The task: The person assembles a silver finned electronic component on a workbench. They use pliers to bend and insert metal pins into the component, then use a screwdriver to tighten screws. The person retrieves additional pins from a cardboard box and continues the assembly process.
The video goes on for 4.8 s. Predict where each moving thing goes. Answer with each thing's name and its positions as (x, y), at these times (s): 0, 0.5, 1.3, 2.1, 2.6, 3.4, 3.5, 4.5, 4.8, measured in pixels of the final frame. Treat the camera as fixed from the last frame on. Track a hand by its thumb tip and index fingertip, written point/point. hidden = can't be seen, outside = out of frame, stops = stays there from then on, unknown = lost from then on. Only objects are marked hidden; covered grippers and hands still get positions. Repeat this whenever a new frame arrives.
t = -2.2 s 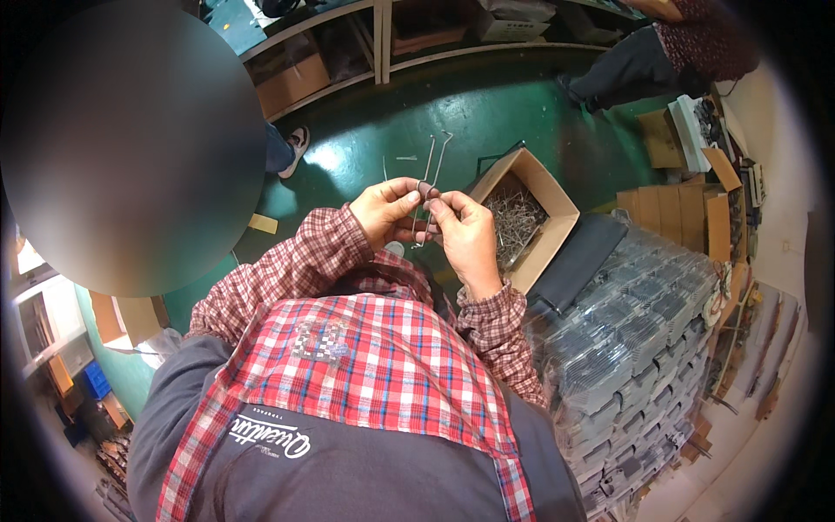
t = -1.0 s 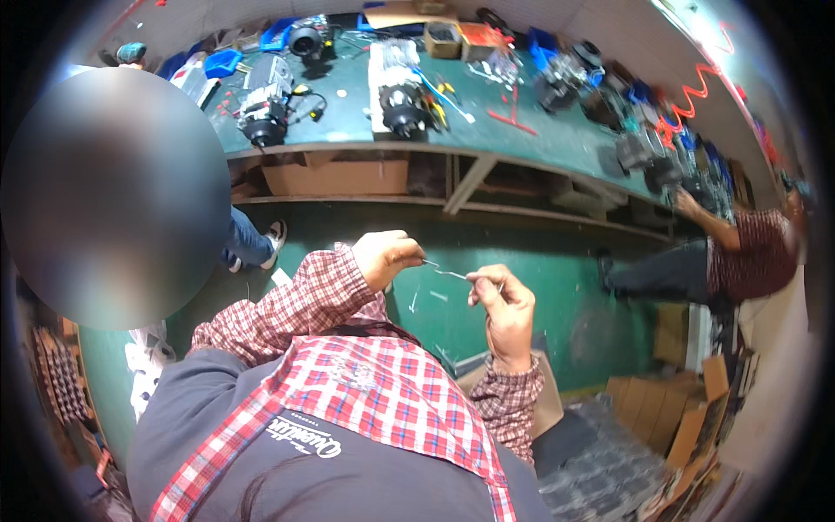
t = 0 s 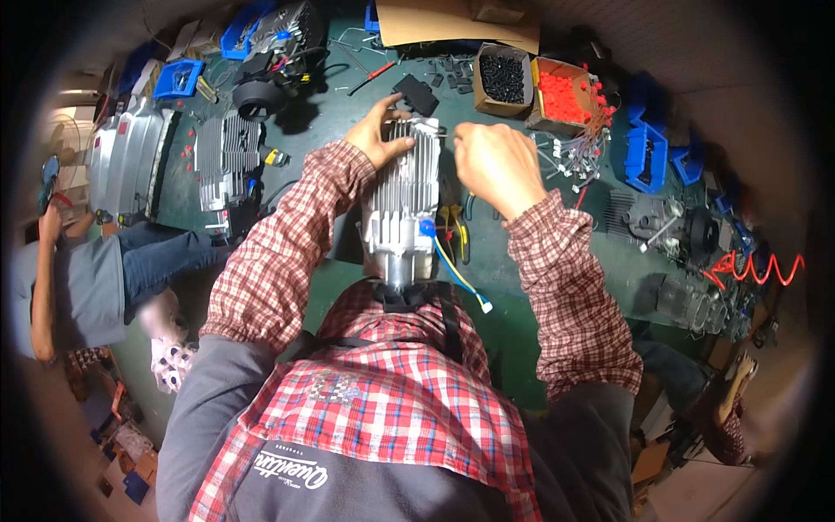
bent metal wire pin: (433, 128) (430, 125) (421, 102) (407, 217) (419, 210) hidden hidden hidden hidden
left hand: (412, 143)/(396, 97) (412, 147)/(398, 102) (421, 141)/(417, 101) (418, 142)/(430, 103) (416, 191)/(435, 117) (424, 191)/(435, 124) (423, 191)/(434, 124) (382, 255)/(425, 189) (378, 245)/(424, 175)
right hand: (467, 148)/(471, 150) (455, 134)/(457, 132) (421, 86)/(433, 87) (411, 223)/(413, 216) (424, 223)/(418, 215) (420, 215)/(450, 177) (419, 215)/(448, 177) (448, 242)/(476, 213) (458, 224)/(480, 201)

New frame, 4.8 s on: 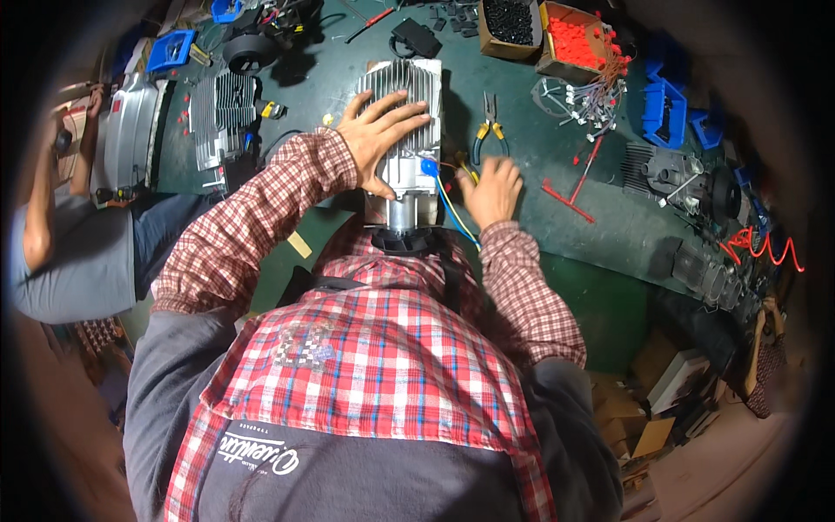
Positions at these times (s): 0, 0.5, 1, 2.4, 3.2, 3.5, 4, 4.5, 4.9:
yellow-handled needle-nose pliers: (491, 127) (533, 163) (449, 209) (456, 198) hidden hidden hidden hidden hidden
left hand: (382, 194)/(429, 119) (409, 187)/(451, 115) unknown
right hand: (468, 174)/(491, 150) (521, 177)/(528, 172) (450, 220)/(461, 208) (485, 214)/(496, 173) (498, 154)/(467, 119) (493, 151)/(462, 115) (492, 148)/(466, 111) stops

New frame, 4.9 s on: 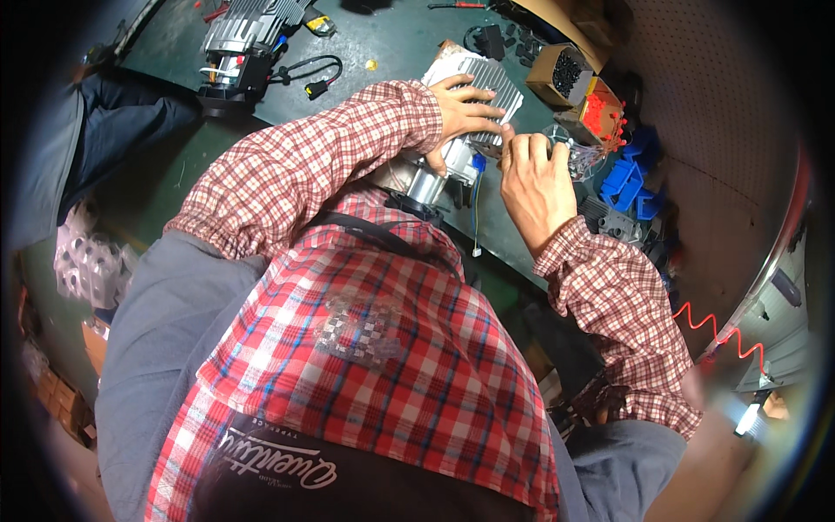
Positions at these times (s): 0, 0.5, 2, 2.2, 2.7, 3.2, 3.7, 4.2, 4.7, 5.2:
yellow-handled needle-nose pliers: hidden hidden (485, 153) (481, 161) (472, 186) (464, 209) (447, 187) (451, 175) (465, 185) (453, 178)
right hand: (516, 166)/(514, 128) (513, 166)/(511, 127) (510, 162)/(521, 143) (500, 176)/(519, 159) (484, 172)/(502, 157) (452, 220)/(456, 210) (433, 204)/(464, 189) (443, 192)/(469, 189) (456, 212)/(489, 189) (455, 201)/(474, 182)

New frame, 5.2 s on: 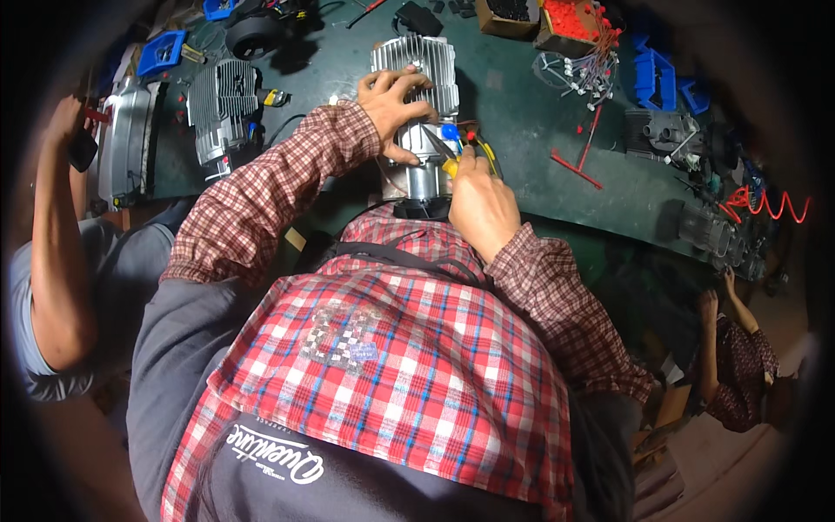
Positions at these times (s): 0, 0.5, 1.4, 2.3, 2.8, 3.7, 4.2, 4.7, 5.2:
yellow-handled needle-nose pliers: (449, 161) (440, 165) (423, 179) (448, 165) (472, 154) (443, 118) (427, 111) (413, 106) (417, 109)
left hand: (411, 159)/(432, 115) (410, 157)/(428, 111) (409, 168)/(428, 94) (414, 156)/(430, 79) (411, 161)/(427, 83) (405, 156)/(421, 83) (422, 160)/(419, 81) (426, 129)/(386, 70) (428, 128)/(384, 68)
right hand: (461, 182)/(473, 155) (441, 186)/(467, 157) (416, 192)/(449, 174) (443, 181)/(480, 149) (480, 174)/(494, 163) (471, 131)/(471, 110) (452, 115)/(451, 96) (438, 113)/(445, 100) (441, 118)/(442, 102)

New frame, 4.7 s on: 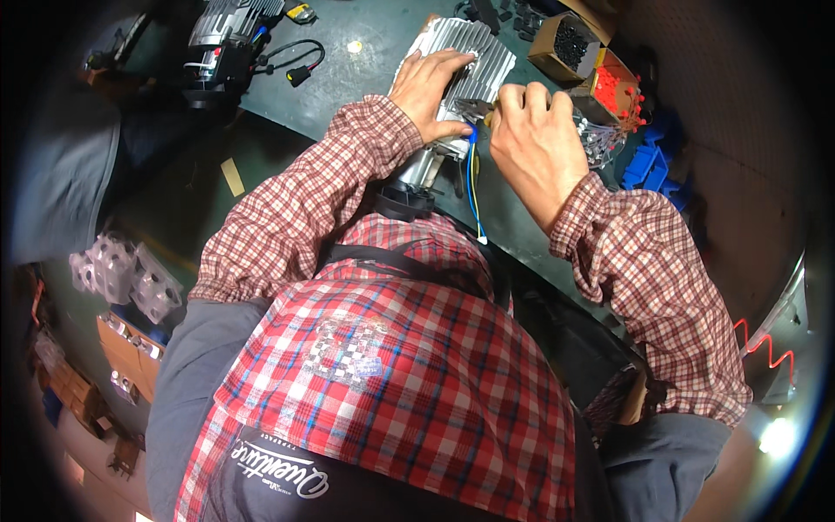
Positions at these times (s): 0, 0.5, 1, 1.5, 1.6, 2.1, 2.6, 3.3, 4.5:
yellow-handled needle-nose pliers: (487, 112) (492, 120) (483, 130) (485, 120) (491, 129) (488, 123) (477, 122) (460, 111) (513, 143)
left hand: (467, 131)/(472, 57) (470, 132)/(472, 55) (467, 127)/(467, 47) (468, 132)/(467, 46) (470, 133)/(469, 47) (470, 127)/(462, 43) (467, 124)/(456, 57) (464, 111)/(442, 67) (441, 115)/(405, 62)
right hand: (509, 135)/(520, 126) (514, 144)/(520, 128) (507, 151)/(518, 140) (508, 145)/(520, 135) (508, 151)/(520, 141) (508, 144)/(520, 131) (501, 146)/(514, 133) (494, 125)/(502, 124) (512, 168)/(520, 151)

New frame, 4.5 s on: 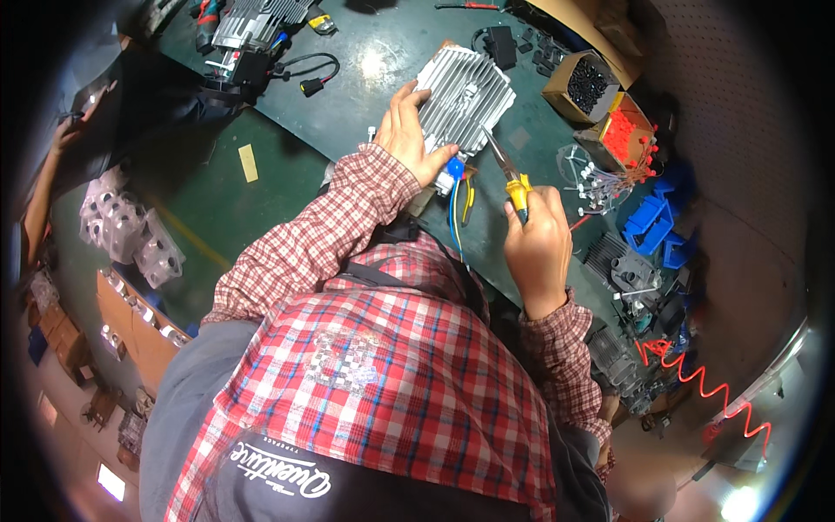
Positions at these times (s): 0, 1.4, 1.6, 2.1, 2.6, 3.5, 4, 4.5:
yellow-handled needle-nose pliers: (515, 185) (456, 204) (462, 210) (488, 209) (492, 178) (492, 179) (498, 181) (488, 178)
left hand: (451, 147)/(421, 91) (426, 174)/(499, 118) (427, 179)/(498, 123) (430, 176)/(499, 120) (430, 177)/(496, 119) (441, 187)/(504, 125) (435, 179)/(501, 122) (435, 175)/(500, 121)
right hand: (511, 210)/(521, 195) (428, 208)/(446, 217) (433, 214)/(449, 223) (489, 234)/(495, 229) (507, 213)/(516, 197) (505, 216)/(518, 203) (515, 213)/(529, 195) (511, 210)/(523, 189)

